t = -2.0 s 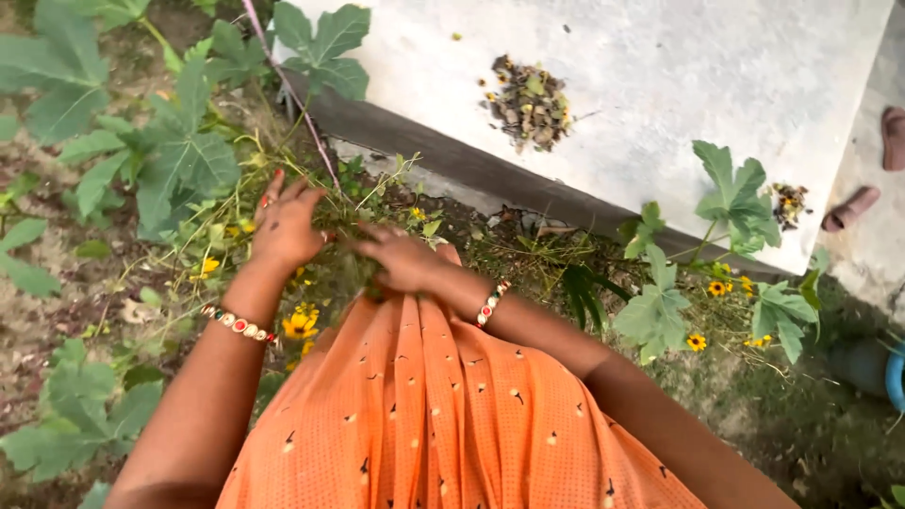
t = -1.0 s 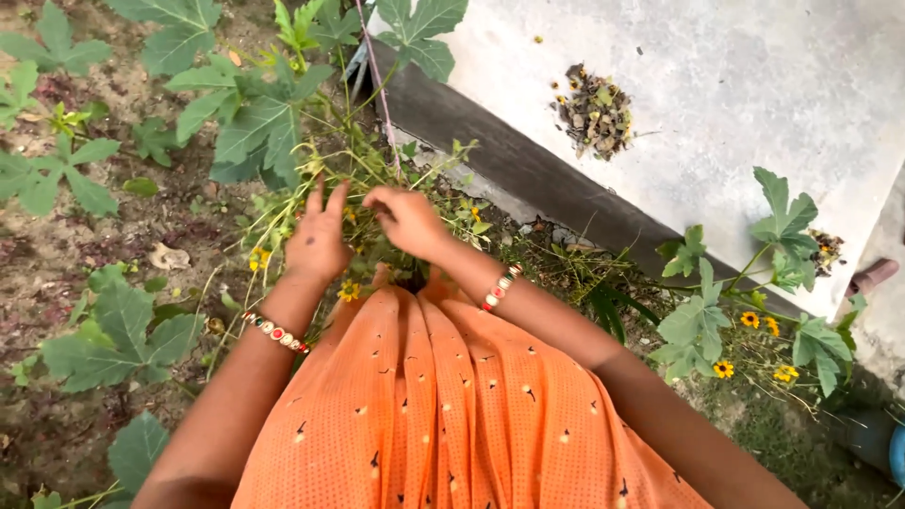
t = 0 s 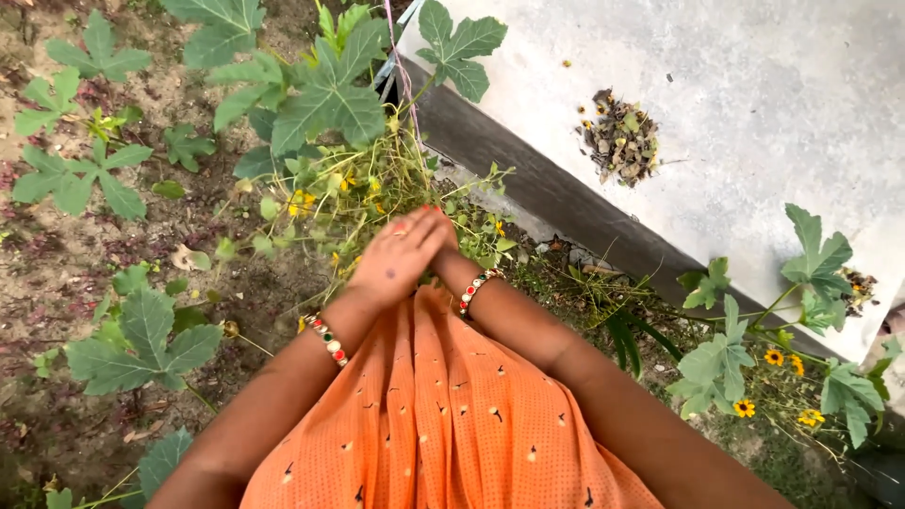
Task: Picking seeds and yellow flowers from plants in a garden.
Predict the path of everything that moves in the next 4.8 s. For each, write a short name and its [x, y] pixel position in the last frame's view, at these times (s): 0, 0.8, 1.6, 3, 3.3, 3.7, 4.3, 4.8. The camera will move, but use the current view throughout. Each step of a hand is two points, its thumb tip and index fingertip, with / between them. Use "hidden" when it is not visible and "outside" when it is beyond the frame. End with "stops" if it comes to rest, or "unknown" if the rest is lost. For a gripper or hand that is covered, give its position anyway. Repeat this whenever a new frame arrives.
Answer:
left hand: [413, 253]/[441, 218] [425, 222]/[434, 219] [506, 186]/[523, 184] [561, 193]/[567, 196] [569, 235]/[576, 235] [580, 286]/[586, 281] [612, 317]/[615, 314] [590, 324]/[587, 317]
right hand: [406, 222]/[411, 223] [436, 235]/[430, 238] [543, 187]/[515, 196] [584, 200]/[575, 193] [588, 246]/[579, 236] [592, 296]/[587, 282] [648, 347]/[645, 327] [667, 331]/[663, 322]

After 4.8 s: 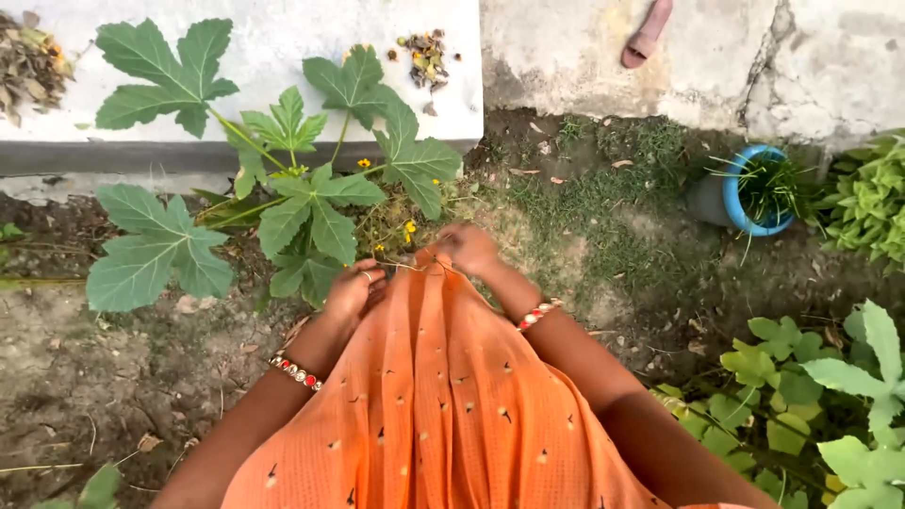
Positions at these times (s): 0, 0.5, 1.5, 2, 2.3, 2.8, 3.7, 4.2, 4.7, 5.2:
left hand: [376, 274]/[374, 265] [358, 313]/[363, 310] [252, 355]/[235, 347] [251, 339]/[243, 318] [309, 332]/[303, 297] [263, 310]/[278, 300] [242, 301]/[248, 280] [240, 214]/[250, 197] [265, 139]/[274, 131] [258, 208]/[265, 195]
right hand: [444, 244]/[438, 235] [388, 301]/[388, 291] [352, 284]/[347, 282] [341, 300]/[341, 295] [335, 298]/[334, 297] [298, 295]/[290, 298] [245, 290]/[234, 294] [249, 199]/[239, 194] [279, 125]/[278, 132] [257, 193]/[256, 184]

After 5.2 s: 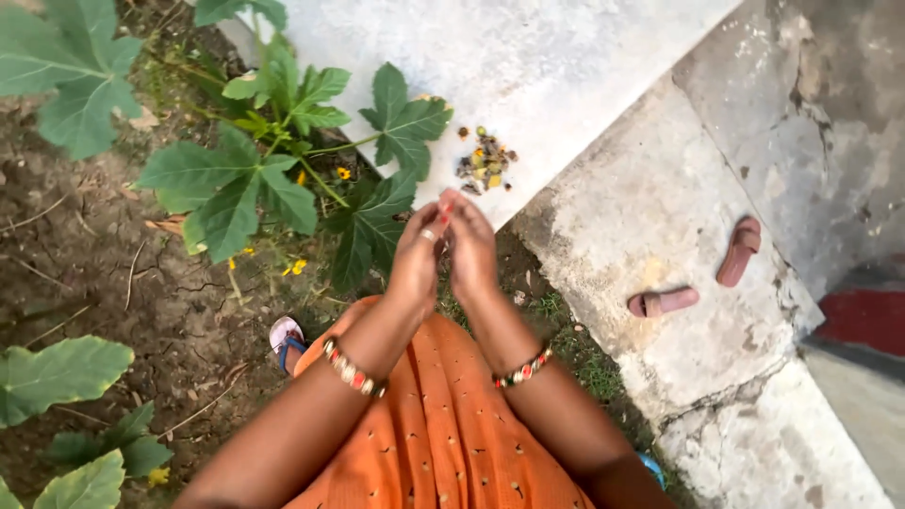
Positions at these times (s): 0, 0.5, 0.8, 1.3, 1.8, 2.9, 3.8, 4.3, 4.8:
left hand: [441, 220]/[443, 203] [338, 291]/[334, 265] [281, 282]/[282, 251] [354, 279]/[343, 231] [269, 346]/[269, 293] [391, 248]/[404, 235] [392, 243]/[406, 227] [381, 234]/[394, 225] [389, 238]/[395, 248]
right hand: [448, 207]/[446, 192] [363, 281]/[357, 253] [365, 272]/[359, 252] [374, 274]/[353, 235] [409, 256]/[387, 236] [421, 246]/[422, 224] [399, 230]/[401, 236] [394, 238]/[391, 235] [400, 246]/[397, 246]

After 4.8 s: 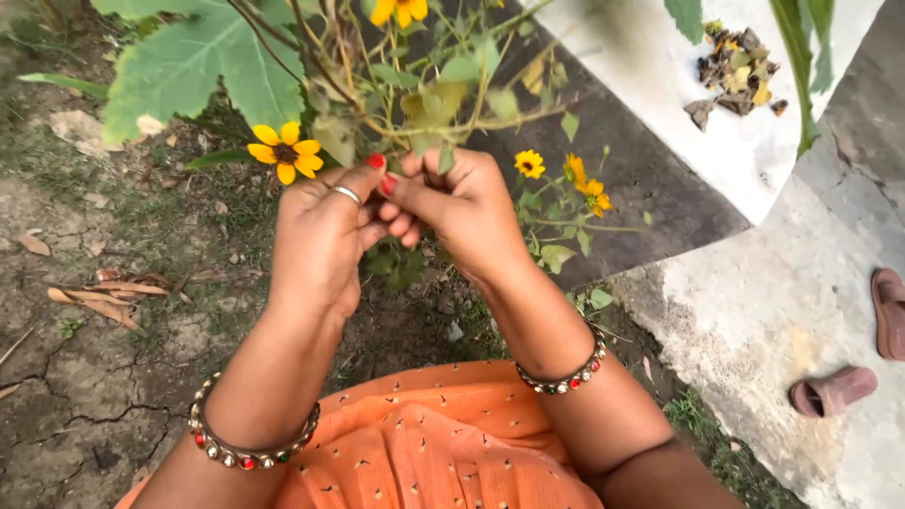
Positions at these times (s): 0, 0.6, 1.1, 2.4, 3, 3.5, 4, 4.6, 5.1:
pale green leaf: [392, 165] [397, 184] [401, 182] [405, 230] hidden hidden [674, 88] stops
left hand: [370, 164]/[384, 188] [370, 188]/[383, 209] [367, 184]/[386, 206] [375, 229]/[393, 219] [718, 60]/[732, 51] [710, 93]/[717, 73] [385, 269]/[399, 239] [338, 205]/[338, 181] [327, 197]/[337, 194]
right hand: [393, 183]/[387, 185] [387, 198]/[381, 193] [392, 200]/[382, 198] [393, 247]/[388, 254] [754, 69]/[752, 60] [775, 85]/[798, 42] [420, 274]/[402, 262] [373, 207]/[371, 181] [360, 185]/[356, 194]

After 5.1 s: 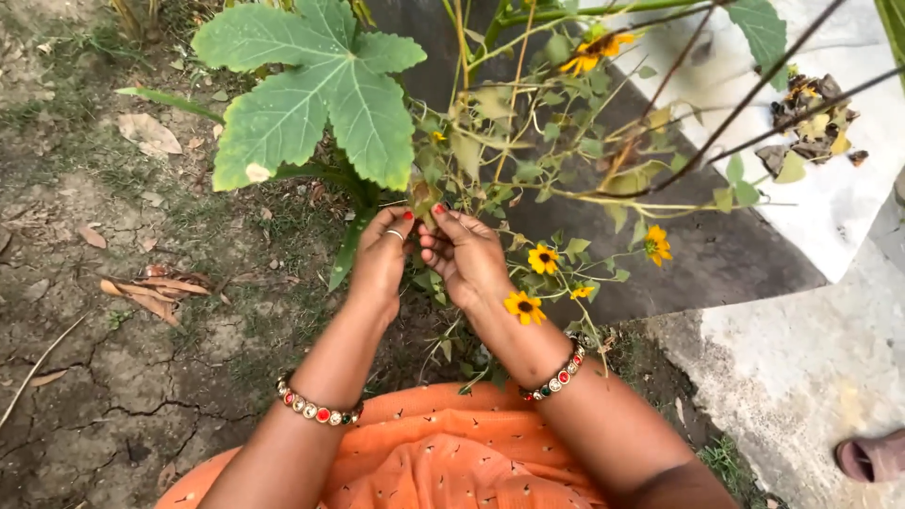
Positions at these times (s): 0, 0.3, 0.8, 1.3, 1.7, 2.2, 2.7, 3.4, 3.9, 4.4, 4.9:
wilted yellow-brown leaf: [421, 201] [426, 209] [414, 222] [417, 233] [419, 242] [422, 254] hidden hidden [835, 138] stops
left hand: [406, 217]/[415, 213] [411, 224]/[414, 216] [412, 227]/[415, 220] [400, 207]/[409, 203] [394, 227]/[400, 217] [407, 245]/[418, 229] [756, 219]/[766, 166] [874, 132]/[840, 150] [592, 281]/[602, 222] [402, 215]/[405, 189] [429, 223]/[440, 208]
right hand: [440, 209]/[435, 217] [435, 226]/[432, 219] [423, 238]/[416, 239] [434, 214]/[424, 214] [435, 239]/[424, 230] [435, 240]/[426, 236] [742, 214]/[747, 182] [841, 157]/[881, 123] [594, 274]/[594, 251] [460, 254]/[452, 222] [443, 227]/[439, 219]

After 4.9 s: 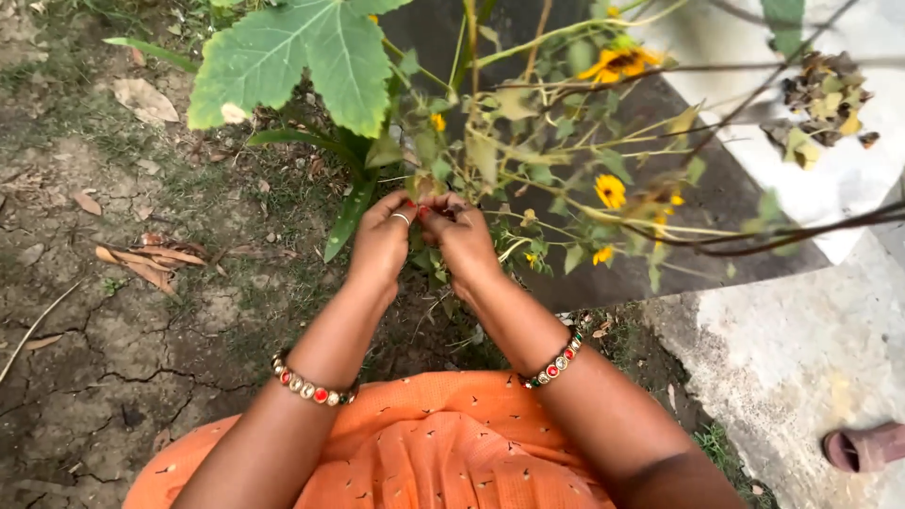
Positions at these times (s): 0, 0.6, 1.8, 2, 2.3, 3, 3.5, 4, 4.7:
withered yellow-green leaf: [423, 189] [432, 209] [611, 150] [646, 148] [701, 146] [850, 141] stops
left hand: [412, 207]/[424, 193] [414, 218]/[429, 207] [600, 173]/[606, 124] [782, 130]/[781, 77] [870, 74]/[859, 83] [675, 292]/[666, 166] [435, 200]/[458, 187] [455, 225]/[467, 202] [457, 222]/[473, 202]
right hand: [426, 212]/[422, 204] [426, 223]/[418, 216] [621, 162]/[605, 129] [806, 113]/[811, 76] [854, 90]/[882, 42] [669, 214]/[665, 192] [508, 184]/[509, 140] [480, 196]/[483, 175] [476, 198]/[479, 191]

